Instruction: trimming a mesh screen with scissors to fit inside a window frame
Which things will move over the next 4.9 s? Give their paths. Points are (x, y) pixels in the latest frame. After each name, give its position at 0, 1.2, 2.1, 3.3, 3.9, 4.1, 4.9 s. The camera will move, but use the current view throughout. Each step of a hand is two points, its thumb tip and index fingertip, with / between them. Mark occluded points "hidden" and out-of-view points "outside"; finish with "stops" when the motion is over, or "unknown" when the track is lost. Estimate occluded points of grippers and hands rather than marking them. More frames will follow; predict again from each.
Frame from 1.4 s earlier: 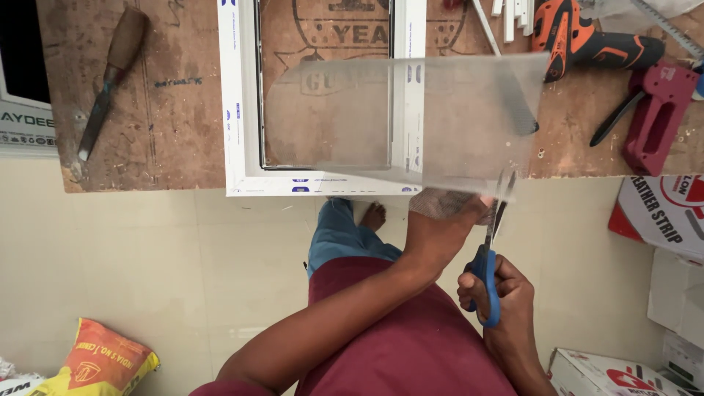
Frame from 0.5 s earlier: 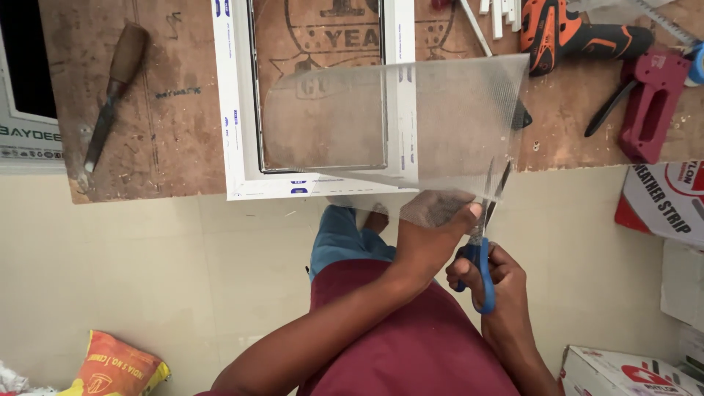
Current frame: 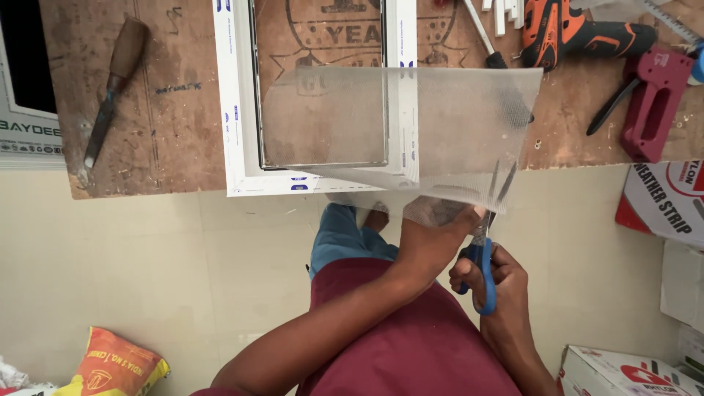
blue-handled scissors: (485, 235) (491, 233) (487, 230) (475, 227) (469, 228) (469, 228) (461, 225)
gray mesh screen sheet: (405, 141) (407, 155) (404, 160) (388, 162) (384, 160) (382, 166) (383, 171)
left hand: (480, 209)/(470, 210) (472, 224)/(469, 222) (469, 236)/(466, 232) (463, 233)/(458, 221) (456, 232)/(453, 224) (456, 233)/(450, 227) (451, 240)/(442, 226)
right hand: (459, 260)/(463, 256) (461, 254)/(461, 249) (456, 258)/(460, 248) (447, 260)/(453, 237) (444, 261)/(450, 245) (441, 260)/(447, 249) (450, 257)/(447, 235)

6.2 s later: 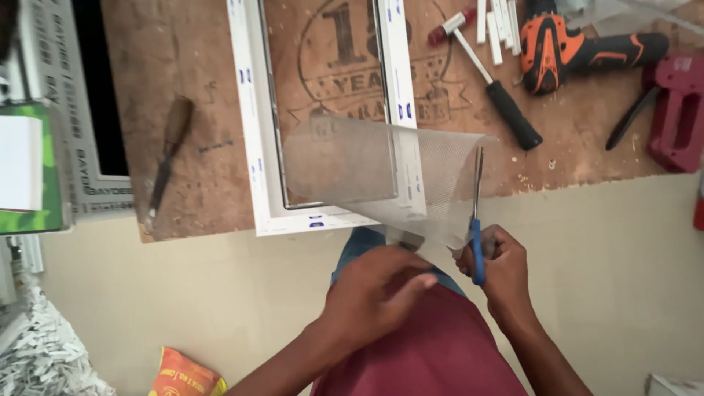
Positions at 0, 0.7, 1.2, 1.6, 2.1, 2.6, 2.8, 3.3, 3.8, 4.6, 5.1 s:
blue-handled scissors: (475, 218) (454, 199) (450, 174) (448, 172) (448, 172) (444, 178) (441, 175) (440, 172) (443, 175) (501, 85) (492, 203)
gray mesh screen sheet: (387, 179) (369, 126) (356, 111) (352, 102) (351, 96) (347, 103) (348, 116) (352, 116) (351, 110) outside outside
left hand: (430, 283)/(424, 268) (417, 201)/(441, 127) (425, 161)/(412, 101) (419, 151)/(413, 97) (419, 145)/(420, 95) (417, 150)/(420, 107) (413, 160)/(417, 130) (414, 162)/(417, 131) (412, 158)/(418, 119) outside (414, 58)/(416, 28)
right hand: (462, 248)/(471, 250) (434, 221)/(456, 228) (433, 195)/(443, 194) (439, 191)/(439, 189) (430, 192)/(437, 193) (438, 199)/(437, 198) (428, 195)/(434, 195) (422, 191)/(435, 196) (425, 194)/(440, 200) (498, 131)/(555, 75) (467, 236)/(486, 222)

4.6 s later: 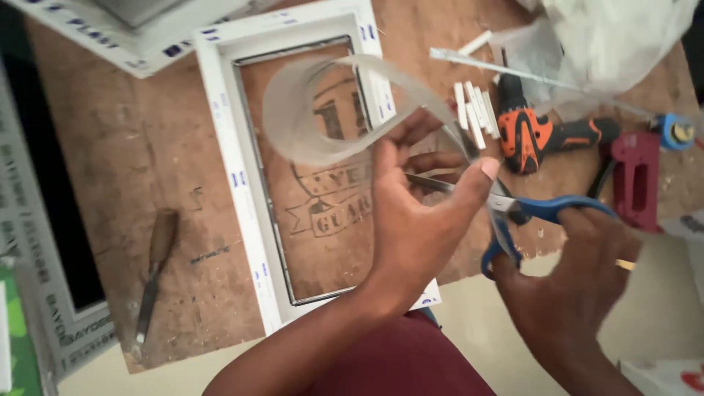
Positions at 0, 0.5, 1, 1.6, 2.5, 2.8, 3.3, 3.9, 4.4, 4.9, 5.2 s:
blue-handled scissors: (506, 206) (499, 289) (447, 323) (437, 293) (438, 303) (434, 302) (435, 299) (432, 299) (433, 300) (434, 299) (443, 294)
gray mesh screen sheet: (363, 112) (503, 124) (510, 177) (520, 198) (529, 203) (529, 208) (523, 205) (521, 206) (518, 205) (520, 207) (522, 210)
left hand: (489, 169)/(424, 113) (418, 180)/(414, 148) (416, 218)/(419, 218) (430, 238)/(429, 228) (433, 254)/(432, 245) (436, 260)/(431, 249) (436, 256)/(430, 247) (430, 256)/(426, 245) (433, 256)/(429, 244) (436, 261)/(430, 248) (441, 273)/(437, 259)
right hand: (507, 243)/(563, 211) (481, 326)/(496, 307) (437, 360)/(444, 342) (433, 337)/(421, 313) (438, 351)/(419, 321) (429, 346)/(412, 318) (431, 344)/(415, 318) (421, 344)/(413, 316) (422, 341)/(418, 324) (416, 336)/(424, 329) (429, 335)/(429, 320)

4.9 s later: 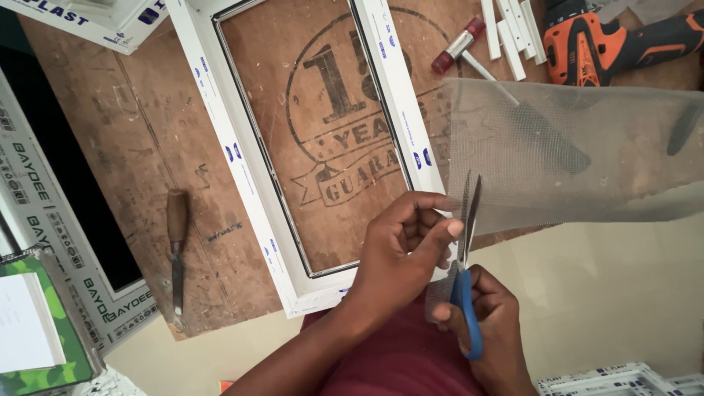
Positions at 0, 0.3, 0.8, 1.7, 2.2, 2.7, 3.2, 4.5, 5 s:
blue-handled scissors: (462, 265) (472, 261) (482, 265) (484, 265) (482, 265) (482, 262) (481, 264) (484, 265) (484, 272)
gray mesh screen sheet: (574, 154) (577, 158) (581, 163) (564, 158) (559, 156) (559, 157) (558, 159) stops
left hand: (458, 226)/(454, 209) (465, 239)/(461, 223) (490, 216)/(475, 222) (475, 211)/(468, 218) (470, 210)/(463, 220) (467, 219)/(462, 226) (467, 227)/(452, 240) (466, 230)/(459, 245) (462, 209)/(458, 189)
right hand: (437, 306)/(451, 296) (450, 307)/(457, 286) (455, 313)/(463, 285) (459, 315)/(472, 288) (456, 312)/(474, 289) (454, 307)/(466, 283) (452, 307)/(468, 289) (458, 308)/(468, 291) (454, 316)/(478, 306)

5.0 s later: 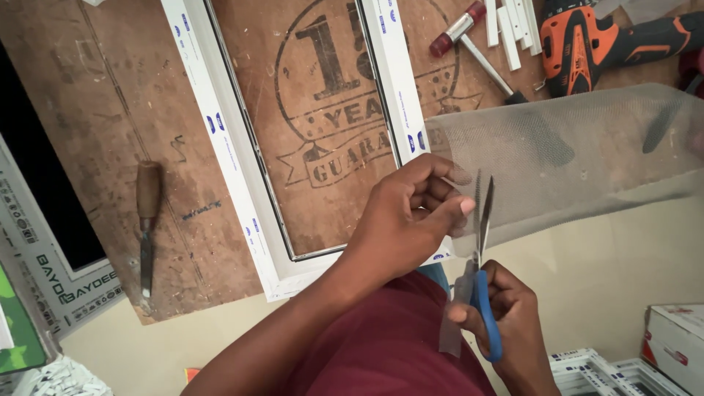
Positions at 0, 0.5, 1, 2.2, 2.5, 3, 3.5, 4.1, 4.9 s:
blue-handled scissors: (479, 265) (471, 260) (473, 261) (476, 243) (472, 243) (472, 248) (472, 257) (475, 251) (468, 261)
gray mesh screen sheet: (567, 160) (562, 158) (563, 157) (571, 164) (572, 162) (569, 166) (570, 175) (584, 177) (586, 183)
left hand: (468, 202)/(463, 182) (462, 207)/(457, 185) (462, 208)/(456, 186) (465, 220)/(460, 200) (461, 219)/(458, 201) (465, 224)/(463, 205) (470, 207)/(464, 180) (479, 212)/(474, 197) (477, 215)/(468, 206)
right hand: (449, 309)/(470, 298) (451, 310)/(463, 291) (450, 310)/(462, 291) (454, 284)/(455, 271) (451, 281)/(450, 263) (440, 280)/(446, 272) (445, 299)/(455, 283) (449, 294)/(453, 261) (469, 314)/(442, 284)

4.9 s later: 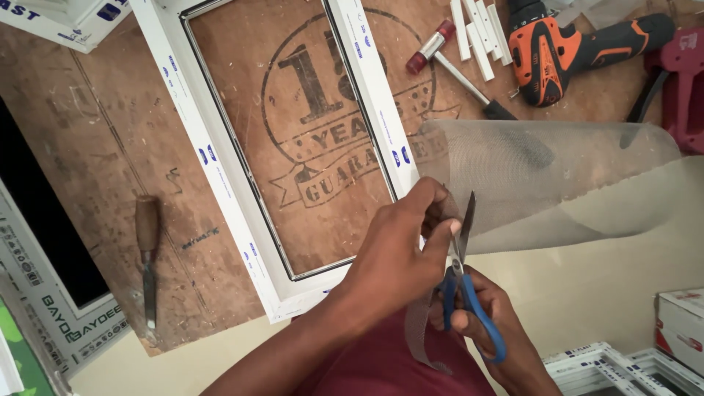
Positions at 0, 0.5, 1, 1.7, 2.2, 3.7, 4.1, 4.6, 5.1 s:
blue-handled scissors: (458, 268) (460, 273) (453, 261) (456, 259) (459, 259) (479, 273) (504, 304) (533, 319) (538, 310)
gray mesh screen sheet: (552, 186) (557, 189) (558, 180) (563, 185) (561, 188) (579, 212) (601, 243) (636, 244) (641, 248)
left hand: (456, 223)/(447, 215) (460, 229)/(450, 208) (450, 220)/(446, 211) (453, 228)/(450, 219) (456, 238)/(454, 228) (487, 223)/(481, 178) (517, 266)/(504, 214) (555, 295)/(549, 232) (556, 303)/(547, 224)
right hand: (461, 321)/(436, 293) (458, 324)/(437, 295) (444, 313)/(438, 285) (445, 310)/(428, 277) (435, 300)/(441, 284) (460, 321)/(458, 299) (497, 368)/(480, 326) (517, 392)/(522, 349) outside/(507, 319)

